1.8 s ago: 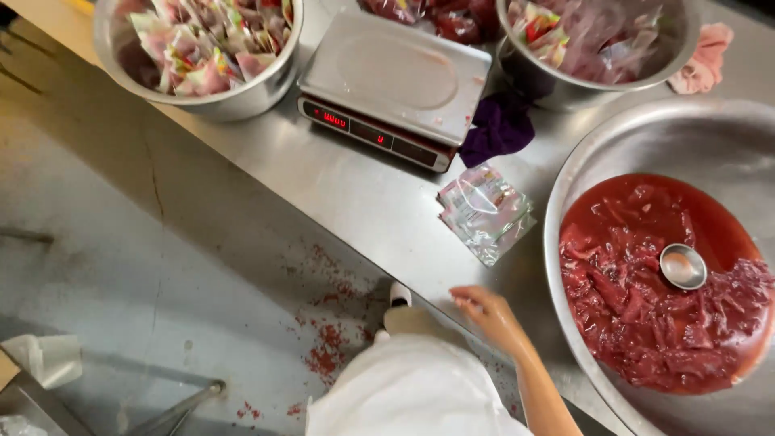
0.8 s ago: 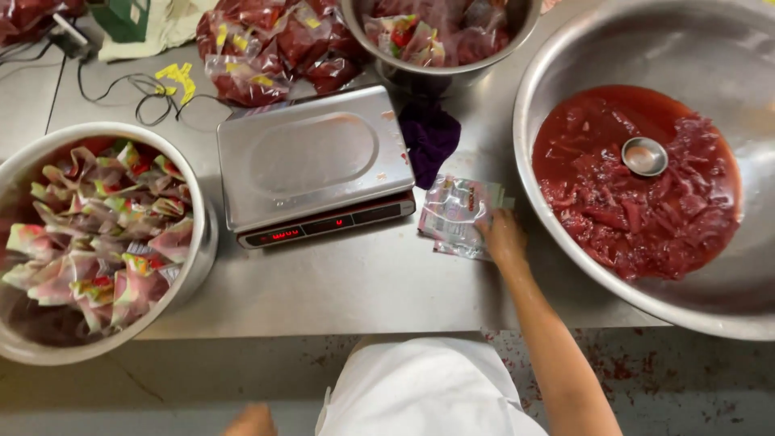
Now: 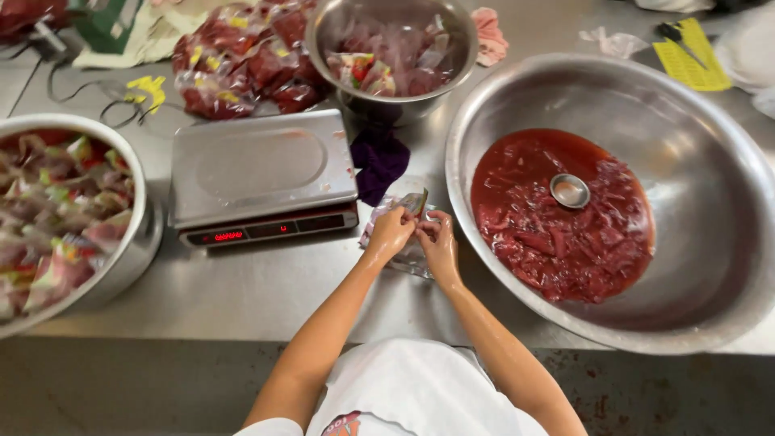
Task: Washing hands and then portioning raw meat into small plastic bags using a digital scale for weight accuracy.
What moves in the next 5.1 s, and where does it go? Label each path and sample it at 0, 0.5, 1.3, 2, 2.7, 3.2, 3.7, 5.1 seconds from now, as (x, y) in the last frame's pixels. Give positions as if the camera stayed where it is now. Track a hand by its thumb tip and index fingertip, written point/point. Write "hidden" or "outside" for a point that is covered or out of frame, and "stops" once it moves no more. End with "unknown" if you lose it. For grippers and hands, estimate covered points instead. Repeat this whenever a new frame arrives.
printed plastic pouch: (408, 208) (392, 203) (559, 169) (534, 152) (531, 157) (530, 161) (527, 172) (514, 161)
handful of raw meat: hidden hidden hidden (508, 241) (501, 237) (585, 177) (551, 149) hidden
left hand: (417, 222)/(410, 224) (396, 215)/(390, 212) (548, 157)/(560, 146) (531, 146)/(529, 138) (528, 149)/(525, 146) (524, 150)/(525, 147) (526, 147)/(529, 144) (495, 135)/(494, 136)
right hand: (417, 234)/(429, 216) (410, 208)/(407, 213) (554, 188)/(548, 164) (524, 256)/(515, 244) (516, 253)/(508, 242) (590, 188)/(582, 173) (559, 153)/(550, 133) (562, 153)/(552, 146)

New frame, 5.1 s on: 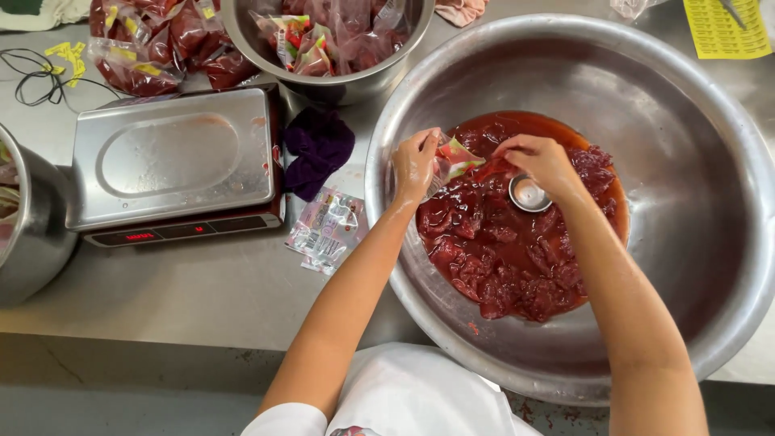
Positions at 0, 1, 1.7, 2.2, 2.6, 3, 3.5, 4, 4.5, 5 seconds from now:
printed plastic pouch: (451, 163) (469, 156) (275, 122) (168, 171) (168, 171) (167, 172) (203, 159) (387, 99) (440, 121) (442, 131)
small steel cup: (529, 193) (529, 193) (529, 193) (529, 193) (529, 193) (529, 193) (529, 193) (522, 189) (471, 153) (473, 142)
small piece of raw meat: hidden hidden hidden hidden (450, 189) (437, 209) hidden hidden hidden hidden
left hand: (435, 129)/(437, 128) (473, 112)/(481, 115) (253, 81)/(265, 88) (251, 153)/(231, 130) (243, 149)/(234, 148) (217, 147)/(194, 114) (192, 124)/(196, 124) (381, 59)/(392, 56) (441, 78)/(442, 81) (446, 92)/(447, 100)
right hand: (509, 155)/(498, 147) (508, 143)/(513, 144) (441, 156)/(440, 152) (455, 195)/(448, 179) (452, 191)/(449, 188) (446, 190)/(440, 186) (525, 202)/(521, 194) (542, 183)/(545, 179) (474, 149)/(478, 143) (492, 146)/(494, 141)

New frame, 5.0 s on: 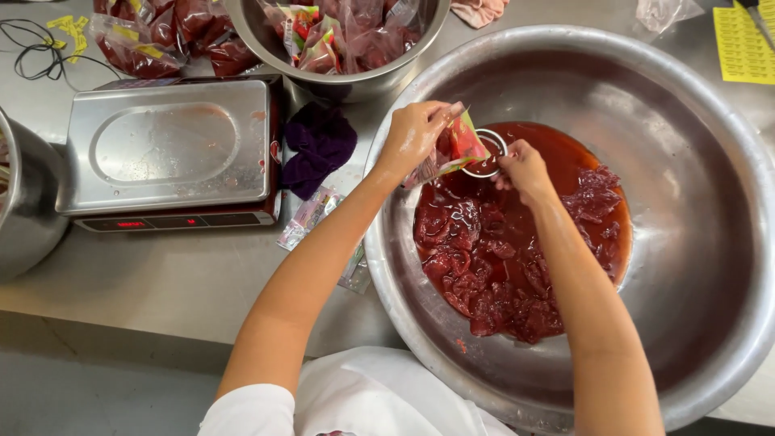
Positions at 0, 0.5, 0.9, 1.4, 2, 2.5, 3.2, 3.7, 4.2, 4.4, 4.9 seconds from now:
printed plastic pouch: (452, 148) (471, 157) (466, 162) (444, 148) (445, 159) (457, 158) (480, 157) (238, 133) (161, 144) (144, 144) (123, 145)
small steel cup: (483, 153) (522, 110) (486, 122) (477, 163) (493, 147) (509, 116) (504, 215) stops
left hand: (459, 106)/(460, 113) (471, 117)/(463, 138) (455, 131)/(461, 138) (439, 113)/(441, 119) (441, 128)/(445, 137) (451, 133)/(455, 139) (472, 119)/(480, 125) (239, 75)/(241, 99) (148, 120)/(162, 131) (127, 115)/(130, 134) (99, 113)/(131, 117)
right hand: (502, 159)/(505, 154) (555, 118)/(556, 111) (521, 132)/(527, 125) (490, 167)/(496, 162) (517, 158)/(517, 152) (541, 131)/(539, 125) (513, 170)/(511, 165) (279, 142)/(271, 133) (187, 152)/(168, 108) (185, 156)/(186, 99) (163, 156)/(169, 98)

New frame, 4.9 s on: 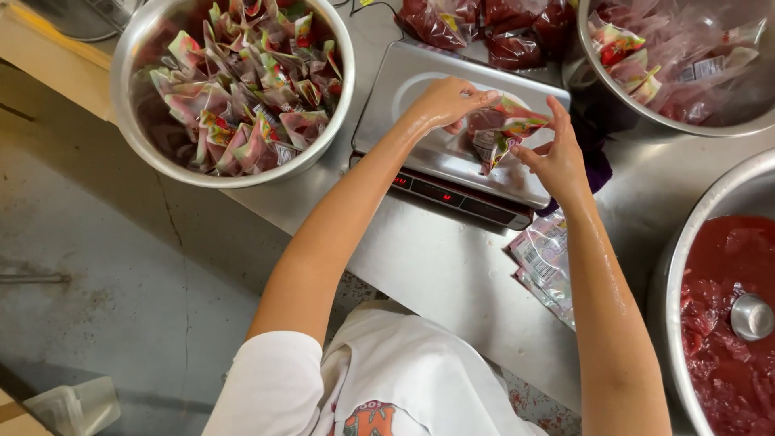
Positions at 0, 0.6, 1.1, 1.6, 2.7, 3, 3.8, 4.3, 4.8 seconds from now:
printed plastic pouch: (499, 128) (499, 139) (738, 63) (715, 84) (654, 121) (637, 129) hidden hidden hidden
left hand: (499, 93)/(480, 98) (513, 114)/(504, 116) (651, 32)/(649, 21) (617, 91)/(647, 93) (622, 84)/(621, 90) (620, 84)/(617, 90) (706, 115)/(725, 98) (562, 292)/(566, 269) (562, 286)/(569, 268)
right hand: (512, 148)/(548, 98) (483, 146)/(509, 102) (760, 55)/(754, 47) (746, 92)/(724, 101) (647, 122)/(656, 121) (647, 114)/(653, 121) outside (695, 331)/(694, 315) (588, 301)/(594, 289)

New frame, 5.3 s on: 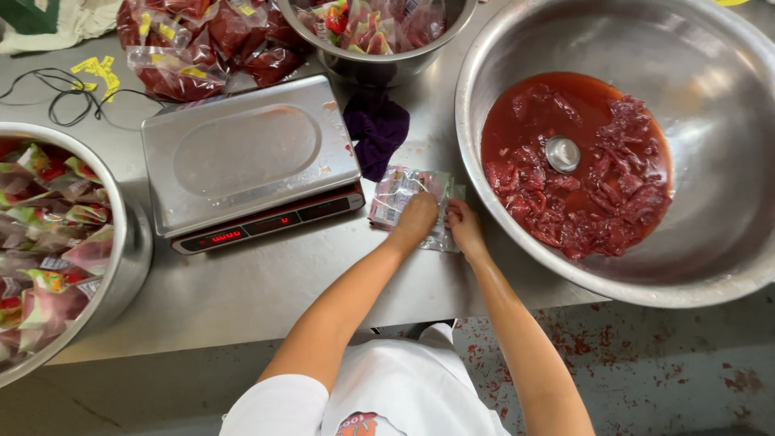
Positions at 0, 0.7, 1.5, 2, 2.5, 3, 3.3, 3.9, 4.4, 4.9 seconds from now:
printed plastic pouch: (412, 203) (387, 178) (561, 88) (567, 95) (554, 135) (554, 161) (555, 156) (558, 133) (546, 122) (563, 101)
handful of raw meat: hidden hidden (651, 109) (577, 169) (598, 178) (619, 111) (546, 151) hidden hidden hidden
left hand: (432, 210)/(431, 207) (422, 217)/(414, 191) (551, 87)/(558, 68) (562, 90)/(560, 90) (554, 125)/(555, 122) (546, 152)/(548, 148) (567, 128)/(569, 134) (551, 118)/(545, 118) (538, 104)/(534, 109) (512, 84)/(508, 94)
right hand: (452, 212)/(451, 201) (414, 194)/(422, 172) (644, 125)/(645, 104) (590, 181)/(572, 163) (601, 181)/(586, 167) (613, 127)/(619, 95) (548, 166)/(542, 143) (636, 92)/(624, 85) (579, 106)/(577, 99) (606, 89)/(596, 76)

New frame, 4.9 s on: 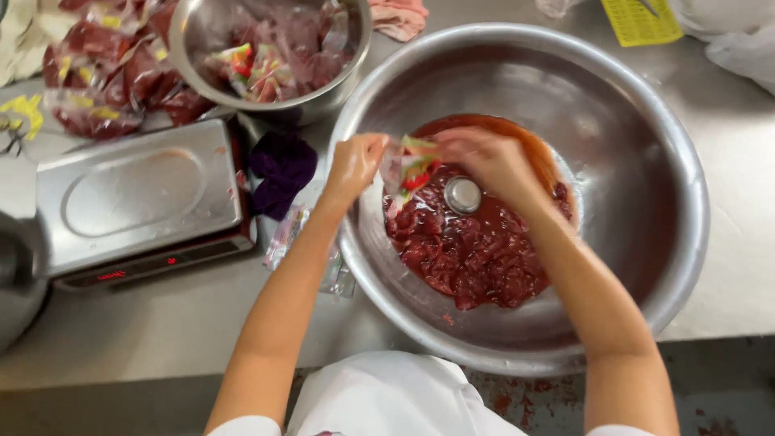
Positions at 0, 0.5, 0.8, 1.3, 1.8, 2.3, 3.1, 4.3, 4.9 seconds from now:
printed plastic pouch: (409, 167) (169, 196) (142, 201) (134, 206) (153, 197) (285, 134) (378, 147) (400, 168) (392, 152)
small steel cup: (461, 195) (461, 195) (461, 195) (461, 195) (461, 195) (445, 200) (422, 157) (401, 135) (420, 167)
small piece of raw meat: hidden (565, 205) (535, 200) (473, 212) (460, 240) hidden hidden hidden hidden
left hand: (381, 143)/(384, 151) (182, 164)/(186, 167) (211, 163)/(158, 146) (174, 172)/(150, 148) (162, 164)/(159, 158) (268, 98)/(278, 90) (377, 107)/(383, 106) (387, 139)/(393, 149) (377, 128)/(382, 138)
right hand: (445, 157)/(439, 144) (555, 204)/(567, 190) (541, 185)/(538, 183) (480, 213)/(470, 209) (463, 243)/(462, 245) (435, 221)/(441, 180) (431, 157)/(436, 157) (430, 125)/(433, 130) (430, 172)/(431, 169)

